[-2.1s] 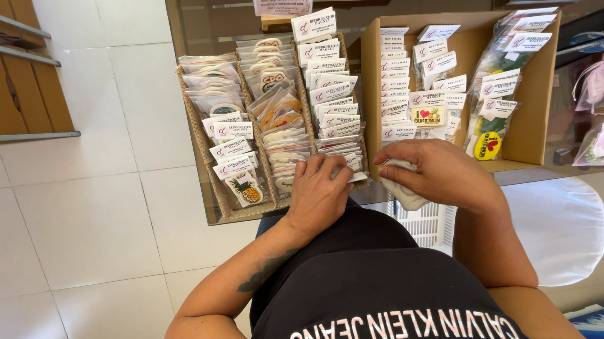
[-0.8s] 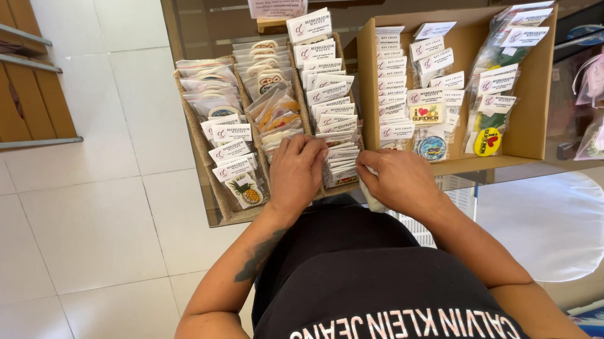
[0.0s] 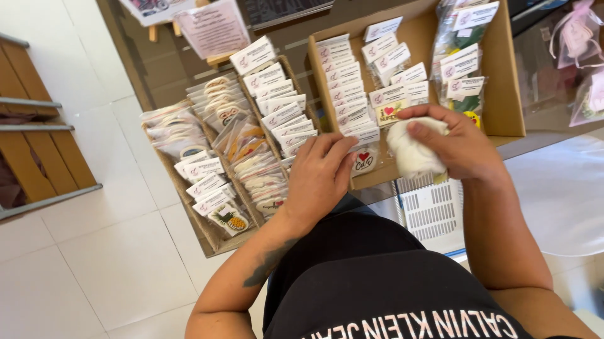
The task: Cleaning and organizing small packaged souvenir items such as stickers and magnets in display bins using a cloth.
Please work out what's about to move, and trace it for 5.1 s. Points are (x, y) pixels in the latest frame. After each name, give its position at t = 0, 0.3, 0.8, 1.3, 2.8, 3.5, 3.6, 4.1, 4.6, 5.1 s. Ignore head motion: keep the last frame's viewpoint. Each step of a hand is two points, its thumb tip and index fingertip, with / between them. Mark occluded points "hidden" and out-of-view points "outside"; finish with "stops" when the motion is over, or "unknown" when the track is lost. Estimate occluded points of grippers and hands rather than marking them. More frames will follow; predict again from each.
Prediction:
white cleaning cloth: (415, 149) (447, 122) (457, 121) (464, 110) (373, 139) (371, 142) (371, 144) (369, 146) (364, 150) (354, 151)
packaged rectangular 'I love Bukidnon' magnet: (390, 106) (390, 106) (390, 106) (406, 97) (344, 101) (342, 105) (340, 106) (339, 108) (335, 116) (327, 114)
left hand: (357, 152)/(357, 141) (382, 109)/(389, 83) (369, 107)/(378, 95) (397, 97)/(400, 82) (277, 144)/(279, 132) (277, 147)/(275, 124) (283, 150)/(274, 122) (281, 150)/(282, 121) (274, 134)/(274, 107) (283, 133)/(279, 115)
right hand: (410, 125)/(402, 111) (449, 122)/(452, 87) (473, 109)/(459, 93) (476, 94)/(475, 76) (351, 115)/(356, 105) (351, 120)/(355, 111) (349, 121)/(354, 112) (349, 123)/(353, 114) (345, 130)/(346, 122) (338, 126)/(340, 119)

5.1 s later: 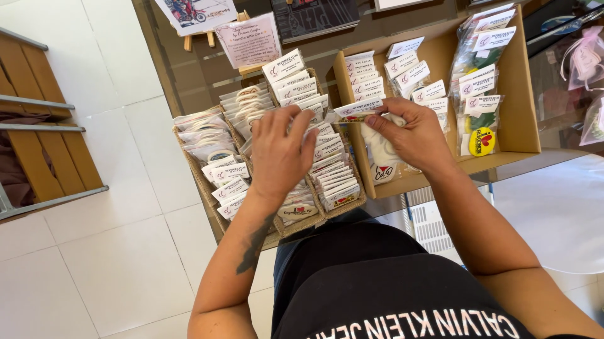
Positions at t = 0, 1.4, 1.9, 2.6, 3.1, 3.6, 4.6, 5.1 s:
white cleaning cloth: (382, 147) (354, 150) (357, 151) hidden hidden hidden (363, 143) (359, 147)
packaged rectangular 'I love Bukidnon' magnet: (357, 112) (316, 127) (315, 127) (315, 125) (317, 129) (315, 129) (316, 123) (316, 123)
left hand: (314, 129)/(312, 111) (328, 155)/(316, 138) (328, 153)/(316, 138) (329, 152)/(318, 137) (328, 152)/(319, 138) (330, 153)/(321, 139) (323, 146)/(309, 133) (325, 148)/(313, 135)
right hand: (368, 122)/(369, 116) (337, 126)/(333, 127) (335, 135)/(331, 111) (335, 122)/(328, 107) (330, 122)/(326, 115) (330, 122)/(327, 119) (352, 124)/(344, 119) (349, 121)/(344, 119)

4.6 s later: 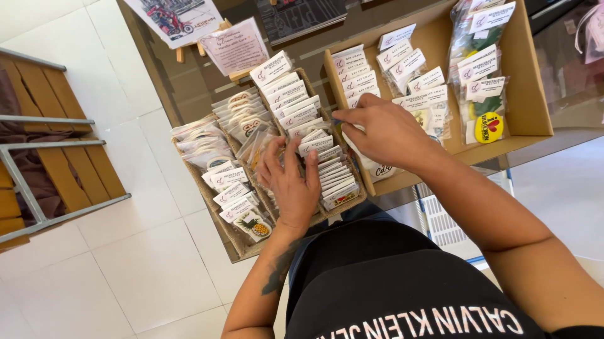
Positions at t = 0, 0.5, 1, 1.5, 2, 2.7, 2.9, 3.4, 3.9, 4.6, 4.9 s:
white cleaning cloth: (359, 146) (355, 150) (379, 161) (502, 100) (512, 90) (427, 112) (423, 107) (389, 175) (394, 154) (390, 157) (384, 168)
packaged rectangular 'I love Bukidnon' magnet: (417, 113) (417, 113) (417, 113) (417, 113) (419, 104) (379, 110) (360, 129) (349, 162) (361, 134) (356, 138) (348, 153)
left hand: (318, 151)/(302, 139) (320, 153)/(306, 141) (352, 155)/(348, 137) (400, 115)/(409, 88) (417, 109)/(412, 108) (376, 122)/(372, 100) (356, 137)/(347, 115) (338, 177)/(337, 155) (298, 157)/(298, 144) (303, 147)/(301, 143) (318, 172)/(312, 158)
right hand: (345, 127)/(338, 121) (342, 125)/(338, 122) (363, 150)/(355, 130) (522, 89)/(498, 76) (541, 80)/(505, 67) (418, 114)/(422, 89) (424, 103)/(412, 84) (370, 164)/(362, 155) (380, 136)/(372, 126) (375, 138)/(367, 130) (370, 151)/(360, 143)

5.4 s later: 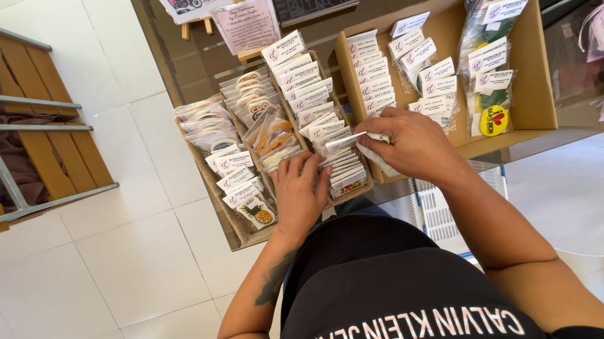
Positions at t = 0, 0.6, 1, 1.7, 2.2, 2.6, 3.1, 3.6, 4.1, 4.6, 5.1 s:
white cleaning cloth: (379, 156) (368, 150) (367, 142) (365, 145) (357, 145) (350, 146) (422, 125) (414, 157) (392, 185) (387, 183) (397, 186)
packaged rectangular 'I love Bukidnon' magnet: (344, 142) (337, 149) (333, 151) (337, 148) (330, 153) (332, 150) (344, 149) stops
left hand: (331, 167)/(323, 158) (336, 174)/(333, 166) (335, 173)/(333, 165) (336, 175)/(334, 166) (336, 175)/(333, 166) (338, 175)/(335, 165) (338, 170)/(330, 141) (345, 169)/(334, 134) (334, 170)/(321, 132) (336, 151)/(296, 116) (333, 148)/(290, 112)
right hand: (365, 137)/(357, 135) (358, 146)/(354, 143) (358, 144)/(357, 134) (358, 143)/(358, 139) (353, 148)/(344, 148) (358, 148)/(354, 145) (404, 112)/(401, 95) (400, 142)/(389, 136) (387, 187)/(373, 176) (378, 182)/(370, 164) (384, 178)/(371, 160)

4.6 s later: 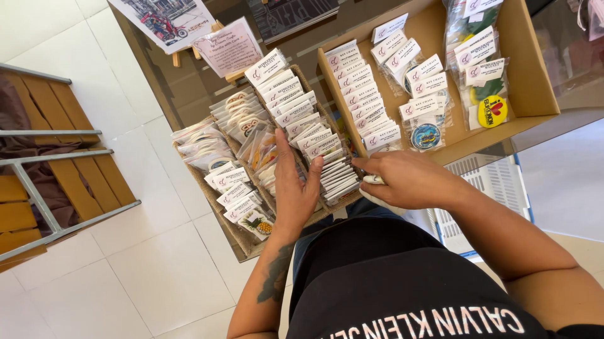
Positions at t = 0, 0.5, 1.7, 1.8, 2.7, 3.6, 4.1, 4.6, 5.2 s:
white cleaning cloth: (375, 186) (383, 189) (541, 79) (539, 79) (429, 107) (452, 123) (453, 112) (440, 105) (522, 56)
left hand: (321, 159)/(280, 129) (317, 157)/(272, 126) (383, 52)/(375, 22) (375, 55)/(361, 31) (400, 92)/(367, 55) (399, 122)/(399, 109) (420, 57)/(377, 64) (401, 41)/(361, 54) (408, 50)/(375, 25)
right hand: (365, 186)/(358, 168) (369, 183)/(358, 164) (548, 57)/(545, 51) (546, 61)/(545, 48) (431, 84)/(419, 70) (445, 102)/(429, 102) (455, 88)/(436, 79) (441, 82)/(424, 70) (527, 36)/(519, 16)

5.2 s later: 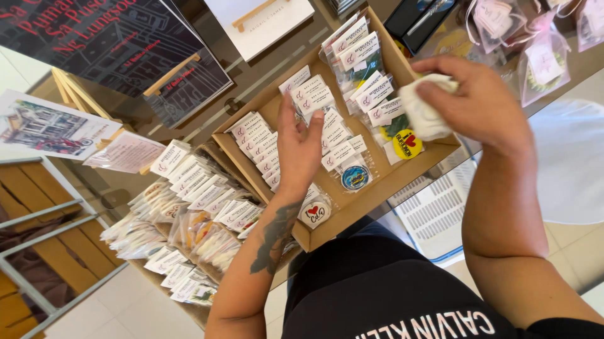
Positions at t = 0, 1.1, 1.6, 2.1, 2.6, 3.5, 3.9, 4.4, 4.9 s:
white cleaning cloth: (428, 106) (423, 149) (447, 134) (385, 156) (340, 183) (434, 124) (328, 199) (260, 253) (245, 256)
left hand: (319, 115)/(287, 91) (352, 97)/(336, 76) (367, 114)/(350, 85) (314, 160)/(304, 133) (308, 201)/(305, 183) (290, 200)/(271, 176) (189, 261)/(157, 256) (179, 268)/(170, 256) (178, 269)/(170, 253)
right hand: (425, 90)/(417, 67) (417, 131)/(415, 109) (449, 119)/(434, 105) (387, 156)/(374, 137) (343, 181)/(325, 171) (430, 108)/(441, 74) (313, 192)/(307, 169) (264, 262)/(249, 238) (252, 262)/(234, 238)

